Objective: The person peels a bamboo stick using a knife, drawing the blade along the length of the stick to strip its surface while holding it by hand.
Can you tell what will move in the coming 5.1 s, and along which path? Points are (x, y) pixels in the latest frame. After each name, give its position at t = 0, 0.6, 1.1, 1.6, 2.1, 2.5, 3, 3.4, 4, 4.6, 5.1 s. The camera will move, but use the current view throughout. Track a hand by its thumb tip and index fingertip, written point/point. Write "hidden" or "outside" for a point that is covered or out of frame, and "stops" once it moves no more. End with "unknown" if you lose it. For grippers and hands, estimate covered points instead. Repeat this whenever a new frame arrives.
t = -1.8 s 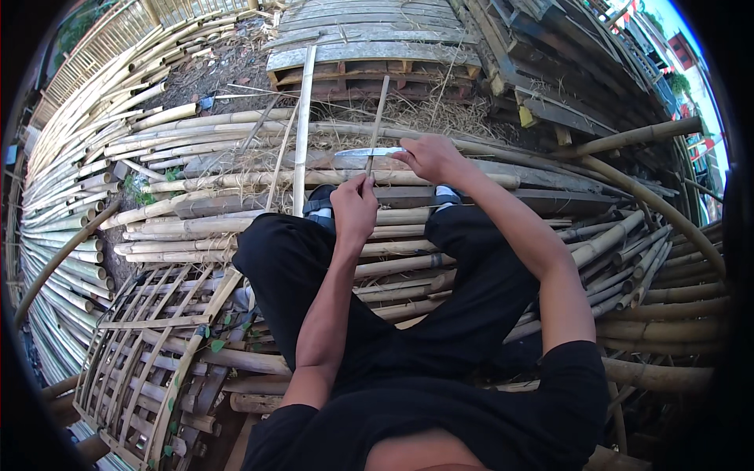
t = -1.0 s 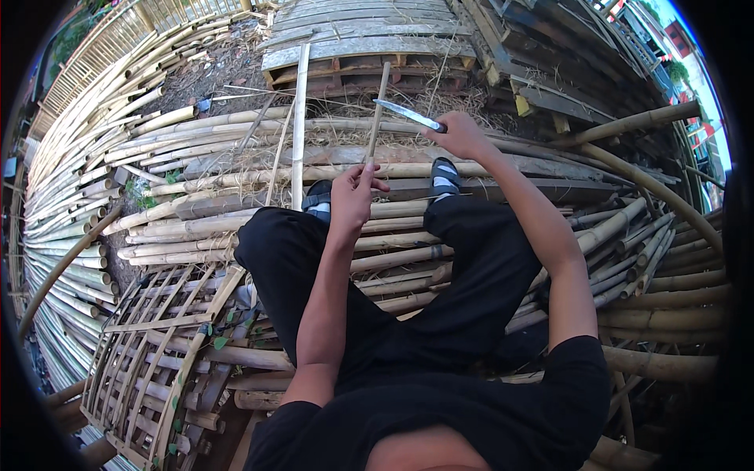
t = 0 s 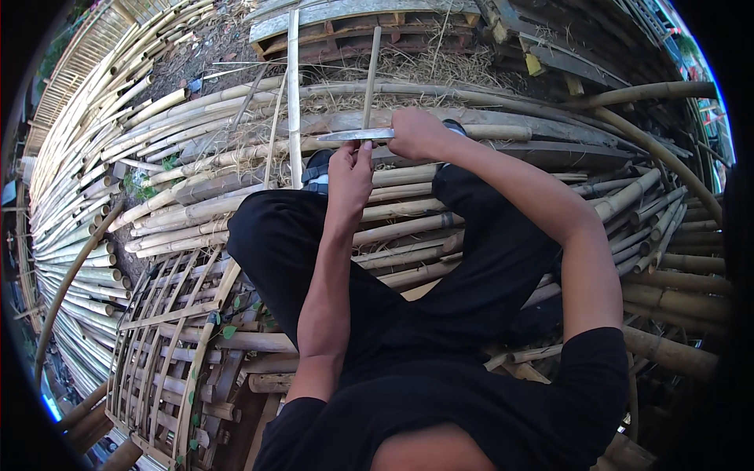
thin bamboo stick: (366, 118) (351, 129) (363, 116) (362, 124) (364, 118) (355, 123) (365, 128) (361, 122) (358, 122) (358, 118) (354, 116)
black-handled knife: (365, 134) (440, 56) (358, 133) (444, 53) (358, 135) (461, 44) (369, 121) (355, 141) (358, 133) (387, 76) (352, 129)
left hand: (369, 141)/(374, 146) (357, 145)/(368, 148) (364, 141)/(373, 144) (364, 151)/(372, 155) (360, 150)/(361, 151) (357, 154)/(355, 153) (365, 147)/(375, 155) (360, 154)/(361, 160) (356, 147)/(357, 154) (360, 147)/(359, 151) (355, 148)/(354, 155)
right hand: (393, 142)/(403, 136) (452, 80)/(462, 82) (391, 142)/(399, 136) (459, 78)/(465, 78) (391, 144)/(399, 139) (464, 73)/(472, 75) (399, 132)/(410, 128) (384, 152)/(394, 148) (390, 134)/(397, 128) (402, 100)/(417, 100) (375, 140)/(389, 135)

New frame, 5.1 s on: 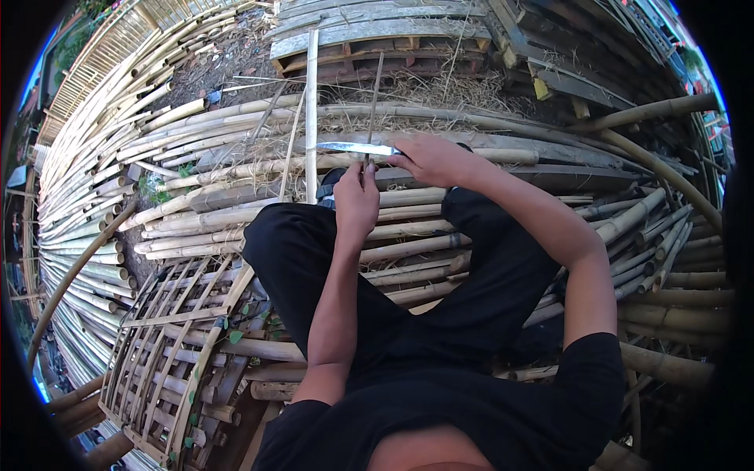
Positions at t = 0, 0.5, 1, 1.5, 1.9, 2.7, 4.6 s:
thin bamboo stick: (370, 137) (364, 144) (348, 149) (370, 141) (370, 143) (368, 142) (357, 142)
black-handled knife: (368, 148) (369, 160) (449, 56) (372, 156) (372, 159) (380, 128) (442, 68)
left hand: (370, 167)/(368, 173) (366, 169)/(367, 174) (354, 171)/(355, 180) (371, 169)/(371, 173) (367, 174)/(368, 181) (368, 170)/(368, 178) (360, 171)/(359, 175)
right hand: (389, 160)/(402, 156) (392, 166)/(401, 159) (456, 77)/(464, 89) (397, 161)/(408, 158) (396, 166)/(407, 164) (406, 137)/(419, 140) (462, 78)/(470, 90)

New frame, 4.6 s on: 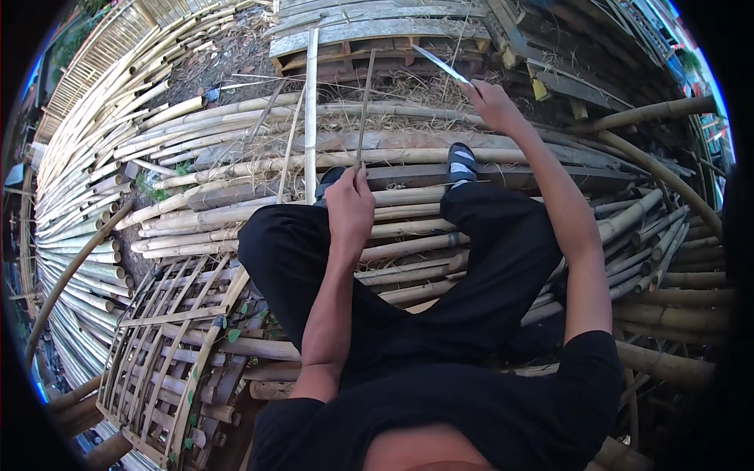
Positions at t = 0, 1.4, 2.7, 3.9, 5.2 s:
thin bamboo stick: (360, 139) (370, 135) (372, 144) (375, 147) (378, 141)
black-handled knife: (445, 67) (377, 138) (380, 125) (451, 68) (396, 104)
right hand: (466, 78)/(473, 90) (405, 142)/(415, 145) (406, 130)/(419, 134) (461, 83)/(470, 95) (420, 114)/(431, 125)

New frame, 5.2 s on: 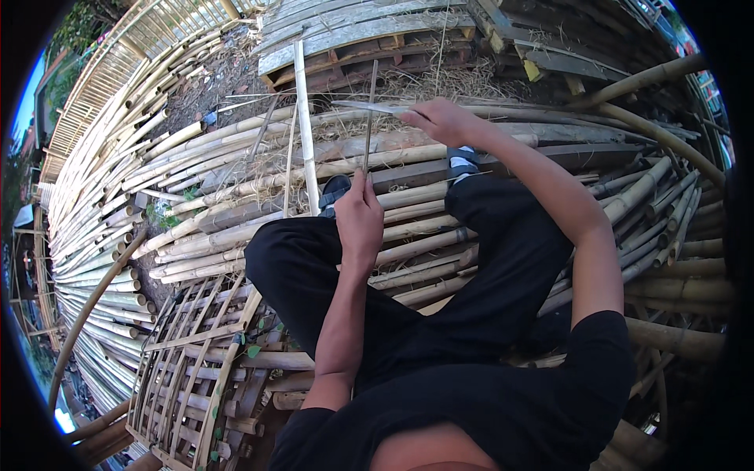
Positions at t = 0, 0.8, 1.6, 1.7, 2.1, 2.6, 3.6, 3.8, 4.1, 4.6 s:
thin bamboo stick: (366, 148) (360, 149) (346, 151) (354, 145) (366, 149) (361, 149) (368, 149) (371, 151) (380, 165) (391, 180)
black-handled knife: (381, 108) (435, 67) (476, 40) (453, 48) (376, 119) (433, 55) (421, 68) (401, 58) (378, 100) (402, 82)
left hand: (368, 182)/(365, 173) (360, 182)/(357, 173) (353, 186)/(348, 177) (358, 181)/(352, 170) (368, 183)/(362, 173) (363, 183)/(357, 173) (370, 176)/(379, 174) (371, 174)/(380, 174) (377, 180)/(391, 181) (395, 191)/(404, 198)
right hand: (405, 115)/(419, 125) (452, 81)/(464, 94) (469, 57)/(479, 71) (467, 63)/(477, 78) (398, 125)/(417, 130) (451, 70)/(462, 86) (436, 87)/(455, 96) (408, 97)/(431, 107) (382, 134)/(397, 146) (398, 118)/(406, 125)

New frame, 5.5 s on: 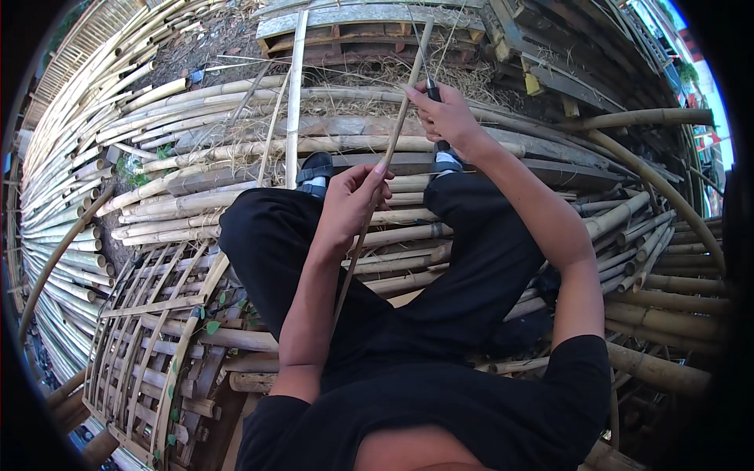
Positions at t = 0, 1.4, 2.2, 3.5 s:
thin bamboo stick: (386, 162) (389, 129) (382, 130) (372, 134)
black-handled knife: (429, 73) (410, 65) (407, 75) (391, 87)
left hand: (384, 167)/(393, 178) (386, 167)/(389, 174) (380, 170)/(379, 172) (371, 167)/(367, 167)
right hand: (408, 90)/(414, 100) (431, 78)/(447, 101) (429, 84)/(451, 110) (411, 91)/(435, 114)

